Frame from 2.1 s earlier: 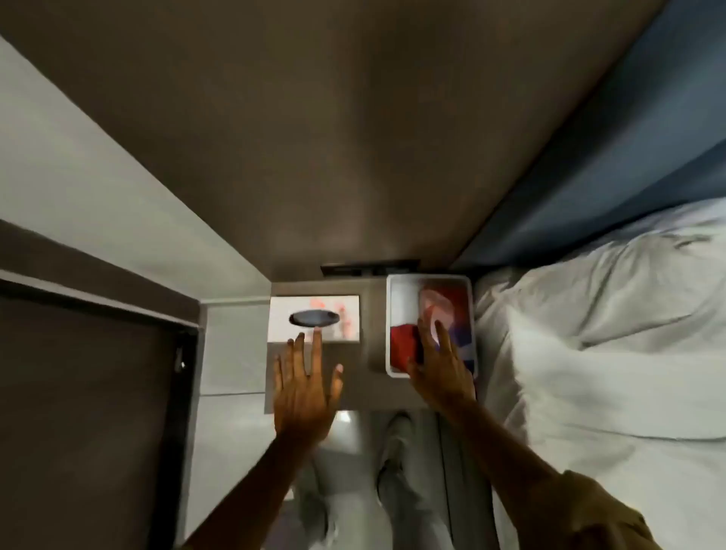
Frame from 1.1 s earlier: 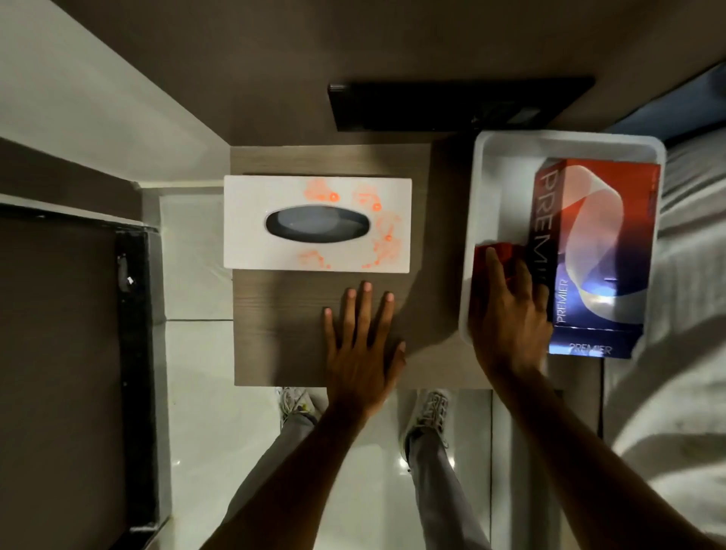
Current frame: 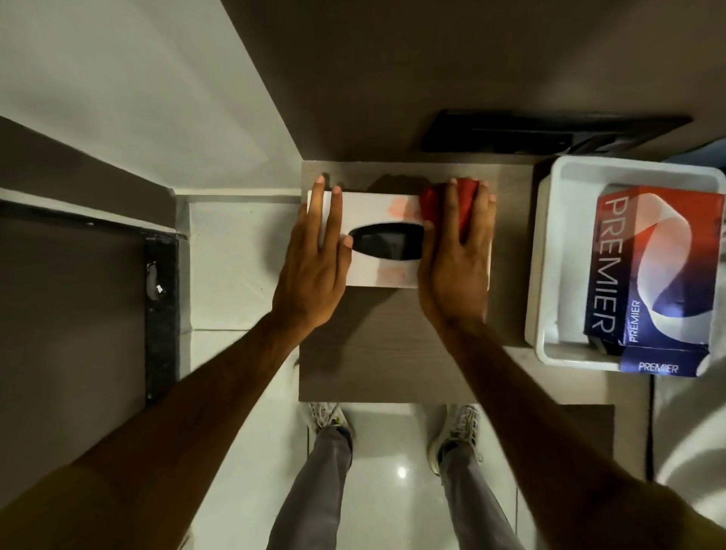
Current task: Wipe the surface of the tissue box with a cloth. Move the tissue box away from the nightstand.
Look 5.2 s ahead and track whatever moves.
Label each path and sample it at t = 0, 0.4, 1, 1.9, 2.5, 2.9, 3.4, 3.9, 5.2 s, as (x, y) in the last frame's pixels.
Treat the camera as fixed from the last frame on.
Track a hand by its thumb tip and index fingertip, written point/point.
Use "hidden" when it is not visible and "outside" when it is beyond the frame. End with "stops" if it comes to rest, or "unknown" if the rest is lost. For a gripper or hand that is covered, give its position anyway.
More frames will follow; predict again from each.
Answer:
red cloth: (449, 206) (441, 193) (378, 186) (446, 244) (390, 250) (408, 249) (391, 209) (430, 191) (573, 306)
left hand: (350, 234)/(333, 191) (348, 235)/(332, 190) (352, 236)/(335, 189) (349, 235)/(334, 191) (351, 234)/(335, 189) (350, 236)/(335, 191) (353, 238)/(337, 193) (353, 238)/(337, 193) (354, 236)/(301, 233)
right hand: (428, 226)/(457, 187) (413, 218)/(443, 176) (358, 219)/(376, 166) (418, 271)/(440, 228) (398, 303)/(385, 241) (404, 297)/(402, 241) (376, 239)/(395, 193) (412, 234)/(443, 167) (532, 274)/(543, 255)

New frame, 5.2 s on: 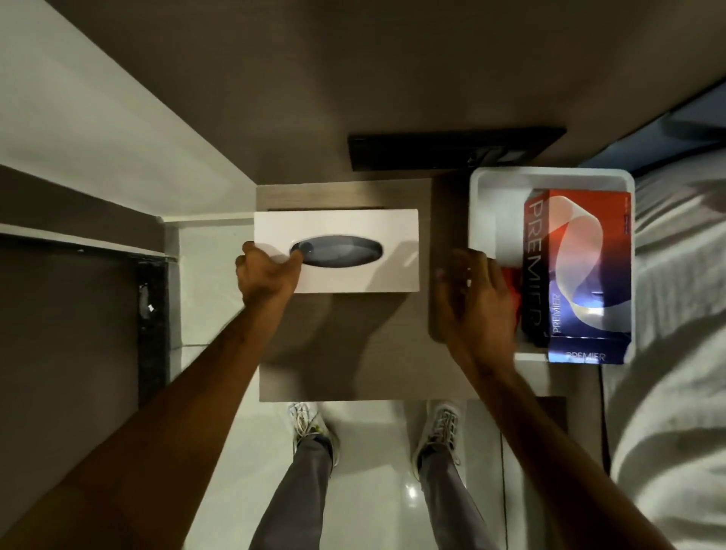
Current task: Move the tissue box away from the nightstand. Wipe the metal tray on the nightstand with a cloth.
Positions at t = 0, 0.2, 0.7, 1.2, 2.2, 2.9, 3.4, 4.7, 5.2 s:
white tissue box lid: (337, 251) (338, 253) (344, 259) (346, 256) (340, 351) stops
red cloth: (510, 295) (510, 295) (510, 295) (510, 295) (510, 295) (510, 295) (501, 293) (497, 258) (526, 299)
left hand: (300, 248)/(256, 247) (301, 246)/(257, 249) (303, 250)/(264, 247) (306, 250)/(268, 242) (299, 341)/(245, 322) (401, 351)/(391, 320) (332, 293)/(311, 256) (345, 296)/(325, 265) (372, 294)/(359, 265)
right hand: (440, 272)/(455, 255) (370, 250)/(418, 236) (377, 255)/(424, 252) (384, 250)/(425, 243) (426, 330)/(453, 310) (522, 330)/(553, 286) (496, 309)/(518, 266) (497, 291)/(516, 257) (520, 312)/(529, 288)

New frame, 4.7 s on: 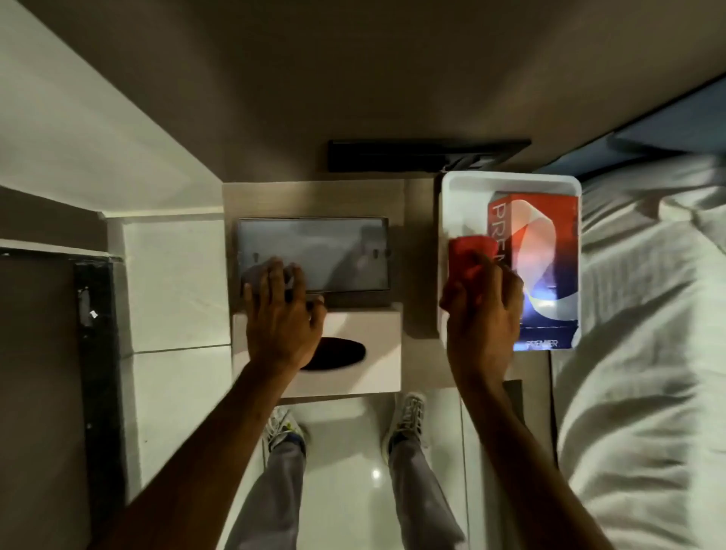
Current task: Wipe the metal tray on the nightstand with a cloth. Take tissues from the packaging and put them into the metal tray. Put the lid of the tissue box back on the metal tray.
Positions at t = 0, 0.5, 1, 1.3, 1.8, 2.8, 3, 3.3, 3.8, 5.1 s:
red cloth: (470, 263) (467, 299) stops
red and blue Premier tissue carton: (537, 269) (537, 269) (537, 269) (538, 259) (573, 248) (587, 241) (588, 244) (560, 253) (526, 252) (526, 252)
stack of white tissues: hidden hidden hidden hidden hidden (588, 253) (576, 275) (616, 323) (575, 332) (309, 255)
left hand: (319, 298)/(297, 267) (348, 297)/(333, 268) (519, 339)/(510, 315) (522, 356)/(527, 301) (585, 286)/(565, 252) (611, 251)/(614, 207) (594, 264)/(605, 214) (545, 320)/(556, 267) (410, 346)/(426, 343) (278, 358)/(242, 330)
right hand: (466, 291)/(482, 259) (485, 309)/(491, 286) (529, 354)/(548, 306) (564, 346)/(558, 321) (644, 276)/(643, 261) (594, 282)/(608, 223) (591, 307)/(591, 255) (657, 357)/(650, 320) (698, 344)/(636, 275) (349, 355)/(392, 335)

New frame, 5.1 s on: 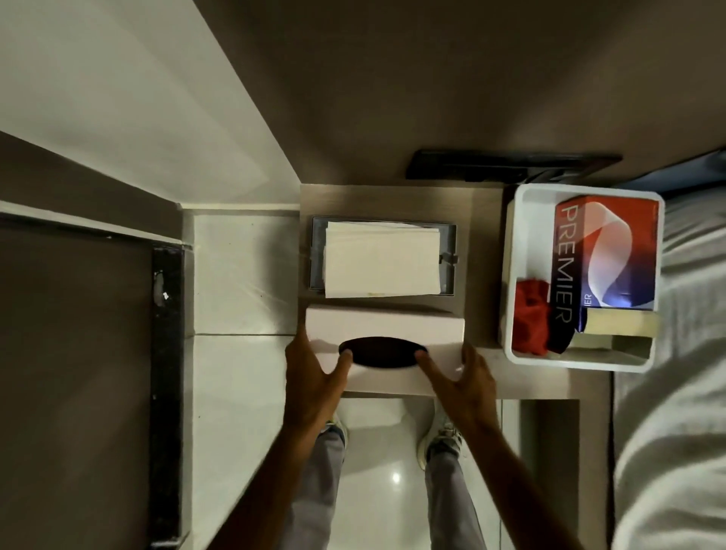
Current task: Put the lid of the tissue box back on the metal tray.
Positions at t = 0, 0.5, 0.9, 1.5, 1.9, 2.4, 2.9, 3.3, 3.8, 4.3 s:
white tissue box lid: (383, 350) (384, 348) (388, 295) (389, 256) stops
left hand: (348, 352)/(315, 322) (345, 344)/(302, 322) (351, 292)/(306, 264) (349, 250)/(308, 228) (354, 246)/(310, 226) (345, 247)/(310, 229) (337, 259)/(311, 239) stops
right hand: (417, 357)/(455, 341) (422, 354)/(463, 339) (428, 297)/(464, 288) (428, 253)/(465, 247) (424, 249)/(460, 244) (418, 254)/(460, 247) (378, 265)/(370, 234) (384, 257)/(375, 219) (398, 266)/(407, 253) (399, 274)/(409, 253)

